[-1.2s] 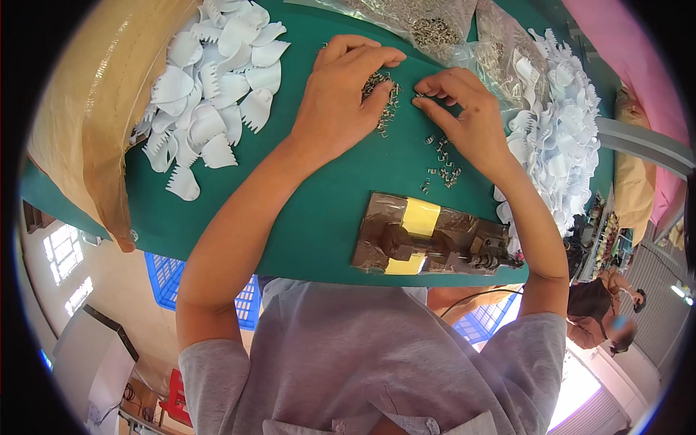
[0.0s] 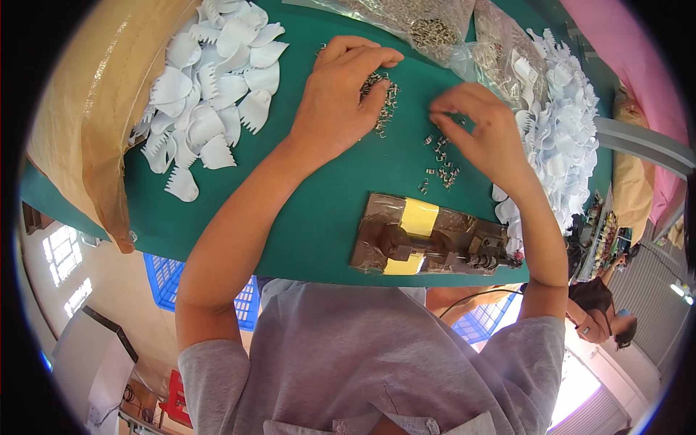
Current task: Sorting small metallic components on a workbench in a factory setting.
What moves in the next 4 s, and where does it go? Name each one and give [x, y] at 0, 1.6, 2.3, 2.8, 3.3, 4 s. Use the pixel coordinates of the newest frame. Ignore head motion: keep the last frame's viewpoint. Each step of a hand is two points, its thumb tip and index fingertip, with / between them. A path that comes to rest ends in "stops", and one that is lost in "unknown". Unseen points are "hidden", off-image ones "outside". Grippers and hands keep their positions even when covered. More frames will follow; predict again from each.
left hand: [380, 85]/[399, 58] [382, 85]/[398, 60] [390, 93]/[408, 72] [388, 95]/[402, 82] [387, 94]/[401, 79] [382, 91]/[393, 81]
right hand: [438, 118]/[437, 105] [434, 101]/[436, 93] [438, 94]/[439, 88] [445, 99]/[448, 93] [439, 104]/[436, 92] [410, 112]/[405, 98]

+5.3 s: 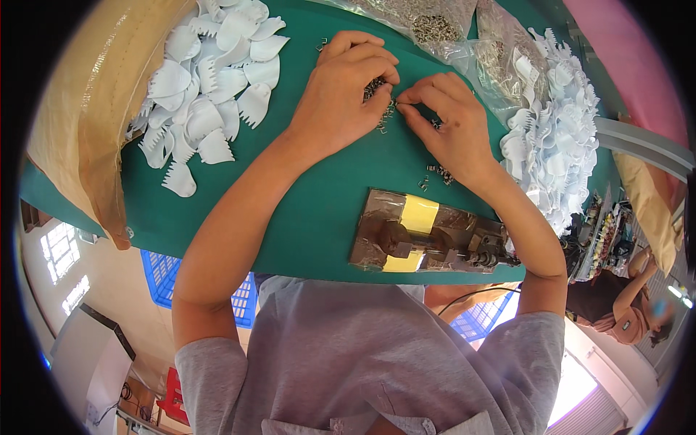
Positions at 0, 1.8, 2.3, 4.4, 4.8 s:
right hand: [404, 109]/[407, 103] [407, 124]/[411, 114] [395, 140]/[394, 120] [414, 136]/[407, 123] [415, 154]/[404, 142]

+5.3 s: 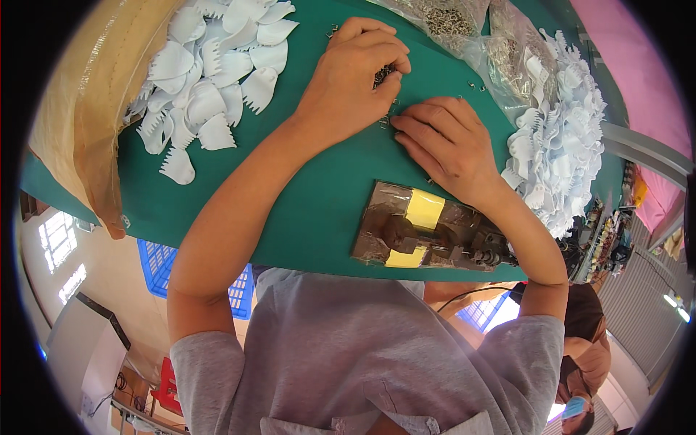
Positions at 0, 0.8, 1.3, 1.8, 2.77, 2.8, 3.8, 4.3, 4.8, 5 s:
right hand: [405, 141]/[399, 126] [399, 138]/[400, 120] [393, 136]/[394, 120] [413, 149]/[414, 139] [386, 132]/[389, 121] [387, 131]/[388, 121] [414, 124]/[416, 111] [418, 129]/[426, 121] [412, 127]/[409, 109] [414, 125]/[413, 113]

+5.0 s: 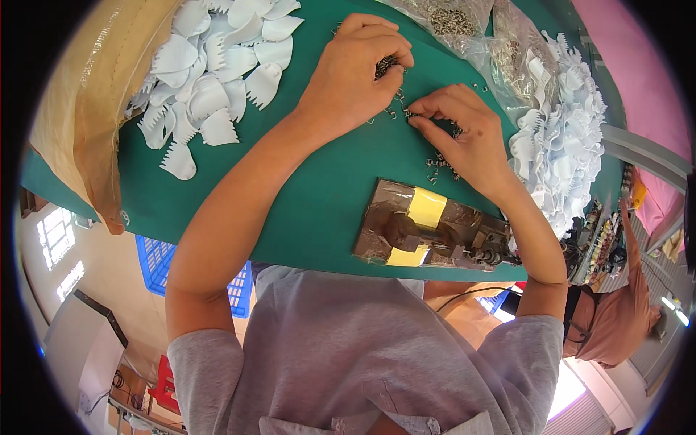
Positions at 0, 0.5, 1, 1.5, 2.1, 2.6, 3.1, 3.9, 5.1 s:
small metal spring: [409, 113] [412, 116] [424, 126] hidden hidden hidden hidden hidden hidden
left hand: [393, 69]/[403, 63] [393, 69]/[403, 63] [394, 68]/[404, 62] [393, 70]/[402, 65] [393, 68]/[403, 62] [394, 69]/[404, 63] [395, 69]/[404, 62] [394, 68]/[403, 61] [389, 66]/[405, 46]
right hand: [416, 124]/[416, 112] [421, 127]/[421, 115] [436, 137]/[436, 126] [397, 124]/[401, 115] [438, 142]/[441, 132] [404, 104]/[410, 95] [407, 108]/[412, 93] [418, 111]/[419, 100] [406, 98]/[407, 81]

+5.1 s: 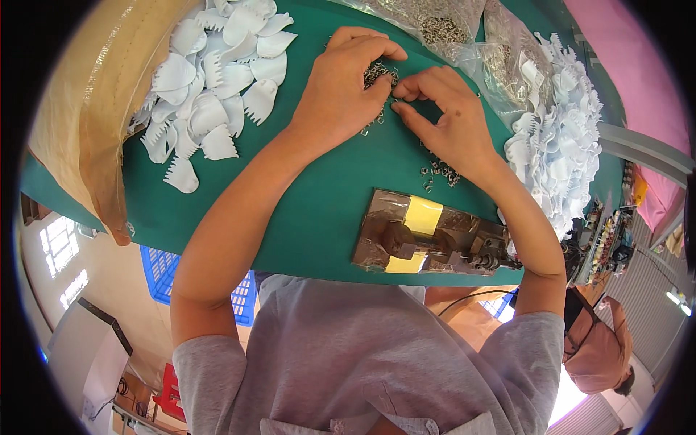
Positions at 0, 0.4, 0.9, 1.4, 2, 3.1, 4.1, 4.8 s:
small metal spring: hidden hidden hidden [388, 111] [397, 108] [411, 117] hidden hidden
left hand: [383, 78]/[398, 57] [382, 85]/[399, 60] [379, 83]/[395, 60] [375, 86]/[393, 66] [385, 115]/[390, 103] [375, 106]/[382, 98] [370, 99]/[393, 83] [369, 95]/[396, 76]
right hand: [401, 109]/[401, 92] [390, 115]/[394, 101] [391, 120]/[397, 110] [399, 119]/[406, 111] [405, 116]/[410, 107] [427, 119]/[417, 105] [392, 125]/[393, 108] [390, 145]/[382, 129]

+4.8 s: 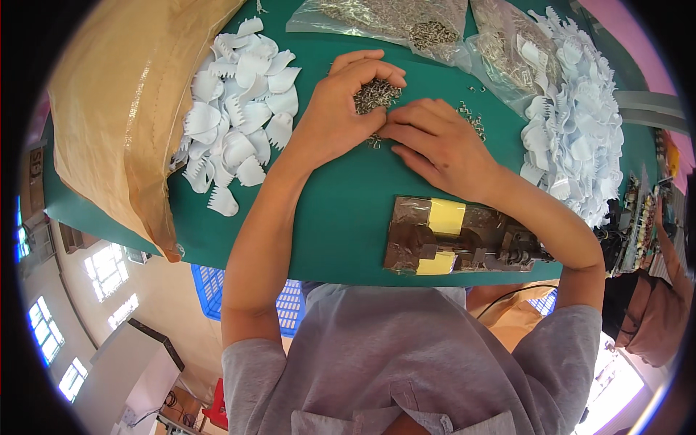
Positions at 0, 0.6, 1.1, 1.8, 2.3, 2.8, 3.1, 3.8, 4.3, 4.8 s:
right hand: [403, 153]/[391, 140] [419, 155]/[411, 143] [430, 161]/[416, 145] [417, 174]/[389, 151] [421, 171]/[387, 146] [421, 159]/[391, 138] [415, 163]/[388, 144] [413, 162]/[387, 143] [426, 156]/[401, 139] [404, 153]/[402, 141]

